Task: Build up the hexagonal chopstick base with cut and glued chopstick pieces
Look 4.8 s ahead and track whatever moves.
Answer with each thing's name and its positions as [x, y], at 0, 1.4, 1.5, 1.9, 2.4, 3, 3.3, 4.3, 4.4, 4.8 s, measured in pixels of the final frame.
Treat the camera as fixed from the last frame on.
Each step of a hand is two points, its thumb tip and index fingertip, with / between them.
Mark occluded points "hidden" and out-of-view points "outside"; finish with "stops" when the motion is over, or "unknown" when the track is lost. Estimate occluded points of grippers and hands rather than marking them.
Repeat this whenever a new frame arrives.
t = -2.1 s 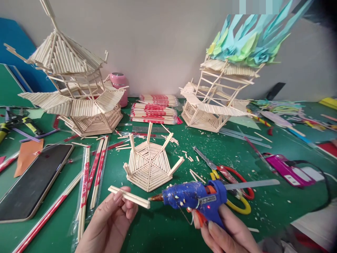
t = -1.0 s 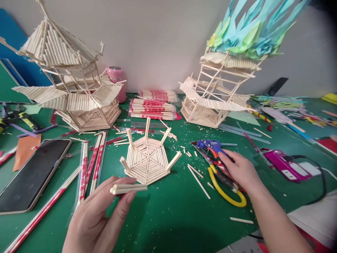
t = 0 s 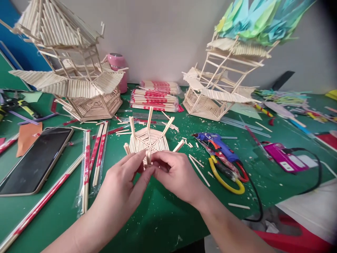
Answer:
left hand: [150, 168]/[152, 163] [138, 177]/[142, 174] [138, 177]/[141, 175] [140, 177]/[141, 175] [140, 177]/[142, 173] [140, 176]/[142, 172] stops

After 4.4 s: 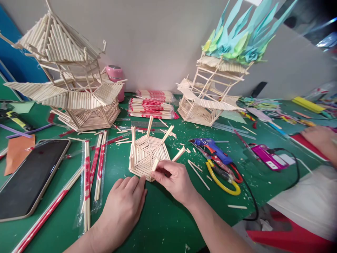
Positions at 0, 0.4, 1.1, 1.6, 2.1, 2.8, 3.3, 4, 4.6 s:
left hand: [144, 188]/[146, 178] [144, 189]/[146, 179] [145, 188]/[146, 179] [144, 188]/[146, 180] [144, 188]/[146, 179] [144, 189]/[146, 179] [152, 187]/[155, 173] [157, 169]/[161, 169] [157, 170]/[161, 170]

